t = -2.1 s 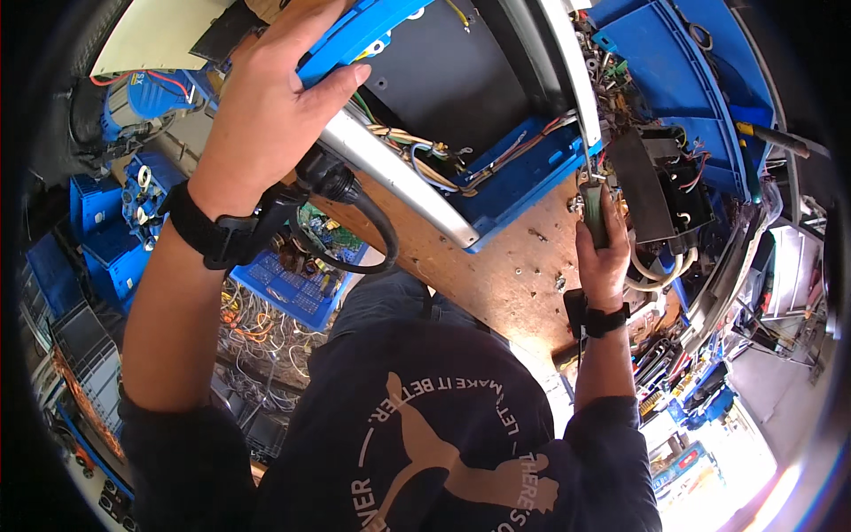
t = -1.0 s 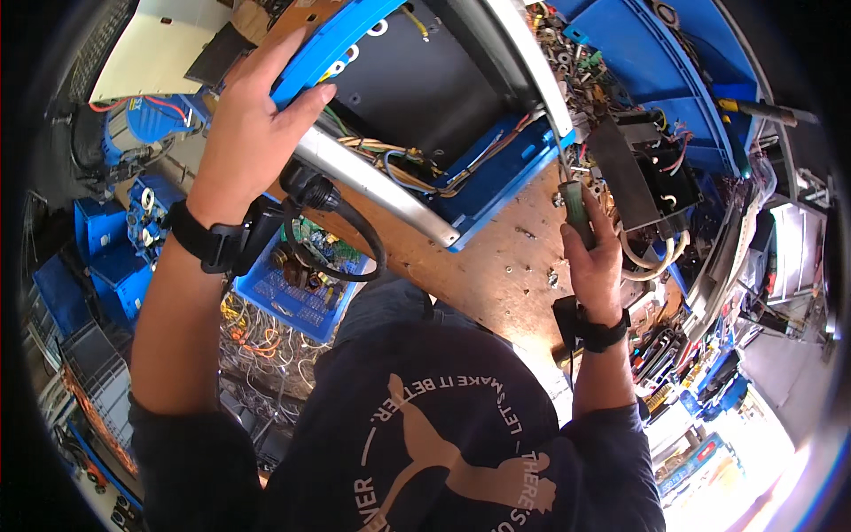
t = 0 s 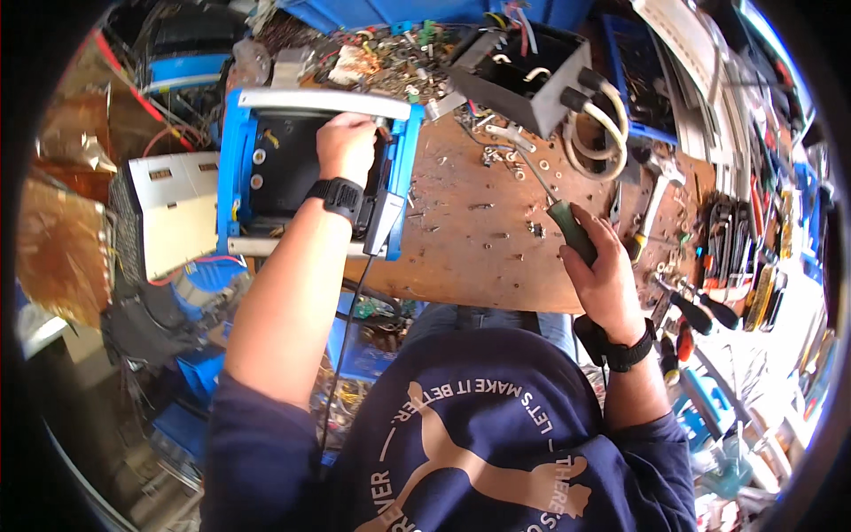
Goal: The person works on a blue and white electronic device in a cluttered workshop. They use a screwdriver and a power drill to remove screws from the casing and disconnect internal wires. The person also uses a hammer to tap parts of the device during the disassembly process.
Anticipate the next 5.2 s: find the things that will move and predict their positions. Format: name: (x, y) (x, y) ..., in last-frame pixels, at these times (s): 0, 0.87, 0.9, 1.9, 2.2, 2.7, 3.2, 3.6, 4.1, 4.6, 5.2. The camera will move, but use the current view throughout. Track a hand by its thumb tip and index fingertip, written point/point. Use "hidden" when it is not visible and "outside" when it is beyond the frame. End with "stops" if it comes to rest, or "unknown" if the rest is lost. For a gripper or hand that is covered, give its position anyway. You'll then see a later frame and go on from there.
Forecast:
green-handled screwdriver: (556, 207) (617, 225) (621, 226) (635, 208) stops
left hand: (373, 124)/(374, 119) (363, 125)/(361, 133) (361, 125)/(360, 132) (379, 119)/(375, 118) (378, 119)/(379, 114) (383, 118)/(380, 119) (382, 119)/(379, 123) (384, 123)/(383, 119) (384, 121)/(381, 124) (387, 130)/(382, 131) (387, 133)/(380, 132)
right hand: (571, 252)/(578, 210) (617, 256)/(632, 231) (619, 258)/(635, 233) (568, 211)/(574, 186) (387, 123)/(393, 105) (390, 127)/(410, 112) (394, 127)/(407, 113) (392, 126)/(412, 115) (391, 127)/(410, 114) (392, 127)/(410, 114) (390, 131)/(393, 95)

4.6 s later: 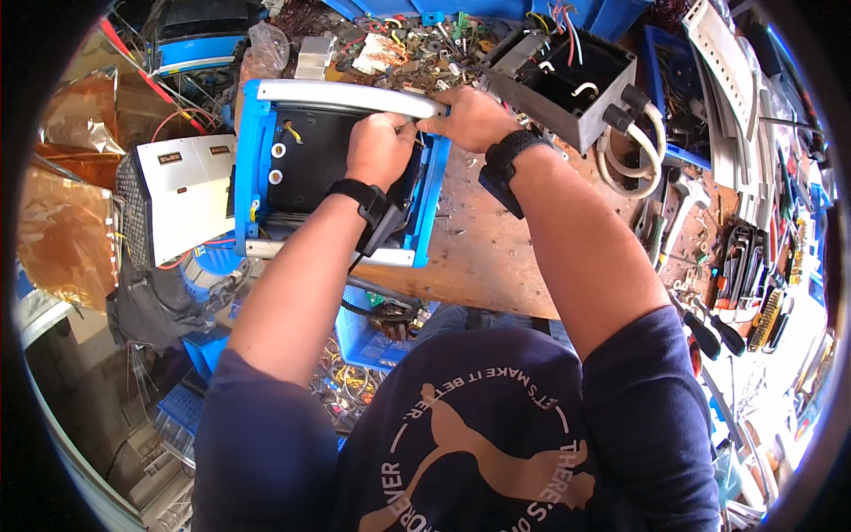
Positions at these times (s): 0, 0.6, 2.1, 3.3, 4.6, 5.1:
blue and silver device casing: (340, 173) (338, 175) (349, 167) (354, 159) stops
left hand: (412, 128)/(407, 129) (413, 131)/(404, 130) (340, 159)/(335, 143) (274, 173)/(270, 179) (291, 179)/(279, 179) (287, 182)/(275, 183)
right hand: (419, 126)/(437, 112) (417, 130)/(419, 91) (440, 139)/(441, 118) (438, 121)/(442, 115) (438, 129)/(444, 124) (441, 125)/(449, 120)

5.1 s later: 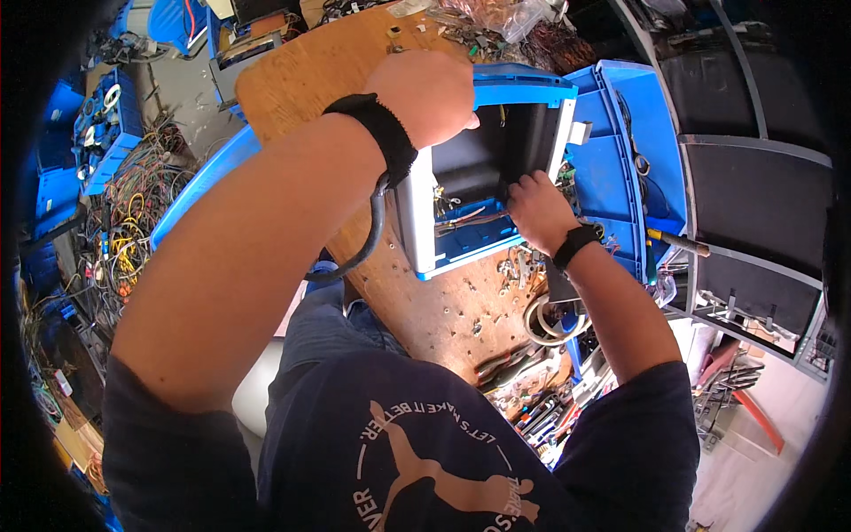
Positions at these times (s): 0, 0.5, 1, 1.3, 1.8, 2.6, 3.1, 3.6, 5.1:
blue and silver device casing: (481, 170) (483, 171) (493, 172) (472, 161) (437, 120) (415, 94) (451, 136) (484, 168) (469, 154)
left hand: (466, 118)/(448, 95) (471, 118)/(449, 98) (476, 118)/(452, 97) (451, 100)/(425, 63) (431, 57)/(411, 33) (409, 33)/(385, 12) (445, 72)/(419, 51) (462, 108)/(449, 60) (511, 195)/(502, 184)
right hand: (520, 213)/(523, 214) (513, 215)/(514, 216) (622, 267)/(629, 252) (573, 405)/(584, 399) (434, 435)/(442, 426) (355, 417)/(354, 419) (371, 418)/(366, 423) (418, 402)/(417, 404) (455, 401)/(461, 393)

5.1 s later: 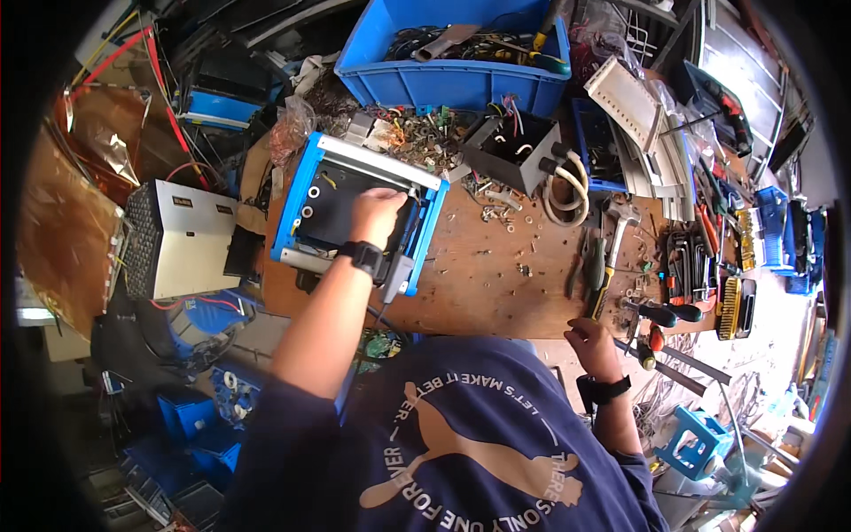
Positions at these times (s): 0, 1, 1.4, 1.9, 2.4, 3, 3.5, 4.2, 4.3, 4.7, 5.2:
left hand: (403, 194)/(397, 195) (408, 184)/(404, 187) (412, 191)/(406, 191) (407, 196)/(400, 195) (415, 193)/(413, 191) (411, 197)/(407, 198) (417, 193)/(410, 190) (311, 198)/(304, 192) (256, 217)/(252, 218) (268, 248)/(265, 242) (273, 213)/(279, 220)
right hand: (570, 337)/(573, 326) (579, 355)/(583, 344) unknown

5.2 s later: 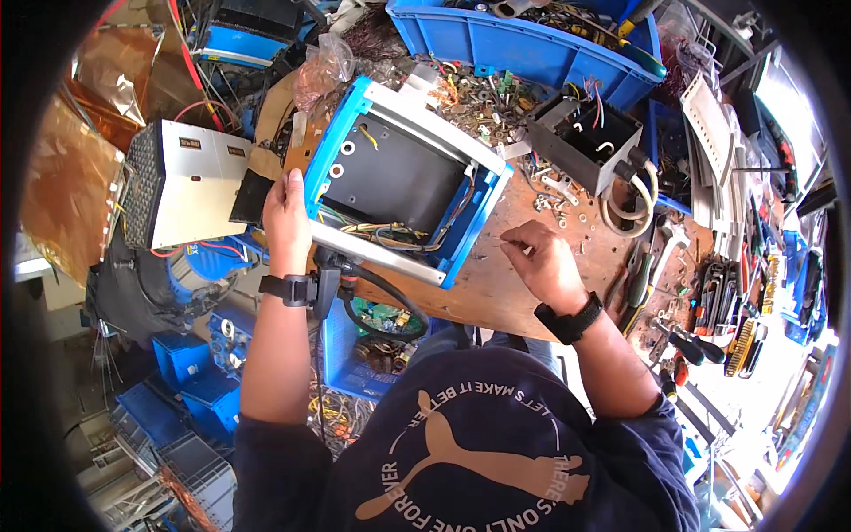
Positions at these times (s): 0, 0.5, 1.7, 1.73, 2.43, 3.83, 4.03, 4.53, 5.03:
blue and silver device casing: (403, 182) (401, 186) (401, 186) (402, 186) (396, 192) (393, 195) (393, 197) (393, 189) (395, 185)
left hand: (292, 170)/(298, 177) (288, 173)/(295, 184) (294, 172)/(300, 186) (294, 173)/(300, 185) (284, 177)/(297, 193) (278, 204)/(287, 204) (277, 207)/(285, 208) (281, 200)/(287, 201) (289, 193)/(294, 193)
right hand: (511, 248)/(510, 238) (499, 259)/(497, 251) (503, 272)/(502, 261) (503, 272)/(502, 261) (477, 262)/(474, 254) (351, 240)/(348, 240) (353, 240)/(349, 242) (349, 233)/(346, 238) (351, 240)/(348, 240)

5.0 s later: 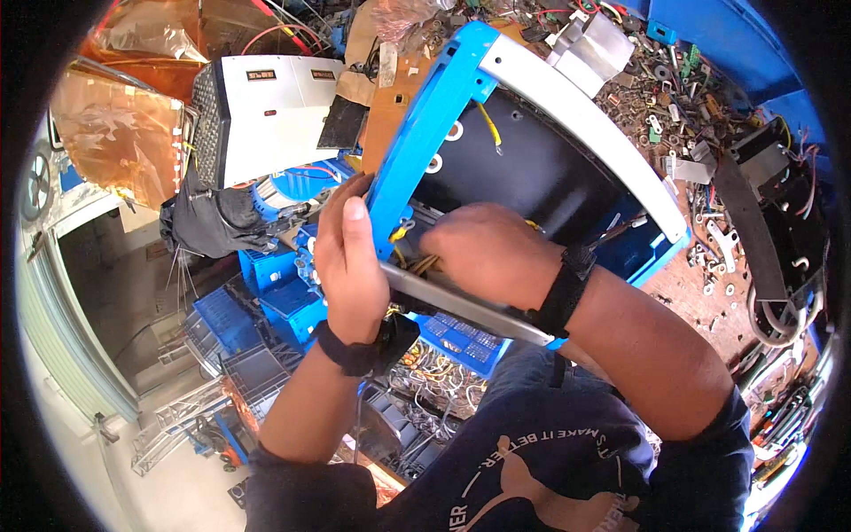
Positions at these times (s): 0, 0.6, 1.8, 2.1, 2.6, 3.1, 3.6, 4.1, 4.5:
blue and silver device casing: (519, 193) (520, 195) (488, 197) (492, 199) (495, 197) (486, 202) (504, 200) (511, 198) (520, 190)
left hand: (351, 200)/(365, 184) (345, 190)/(373, 177) (344, 245)/(335, 220) (345, 235)/(339, 213) (335, 234)/(337, 213) (324, 254)/(315, 229) (330, 231)/(334, 205) (330, 212)/(351, 188) (352, 201)/(371, 178)
right hand: (443, 258)/(441, 252) (571, 315)/(576, 292) (591, 335)/(591, 317) (593, 337)/(593, 317) (594, 339)/(591, 321) (592, 338)/(591, 322) (590, 331)/(587, 314) (535, 332)/(531, 283) (468, 305)/(465, 252)

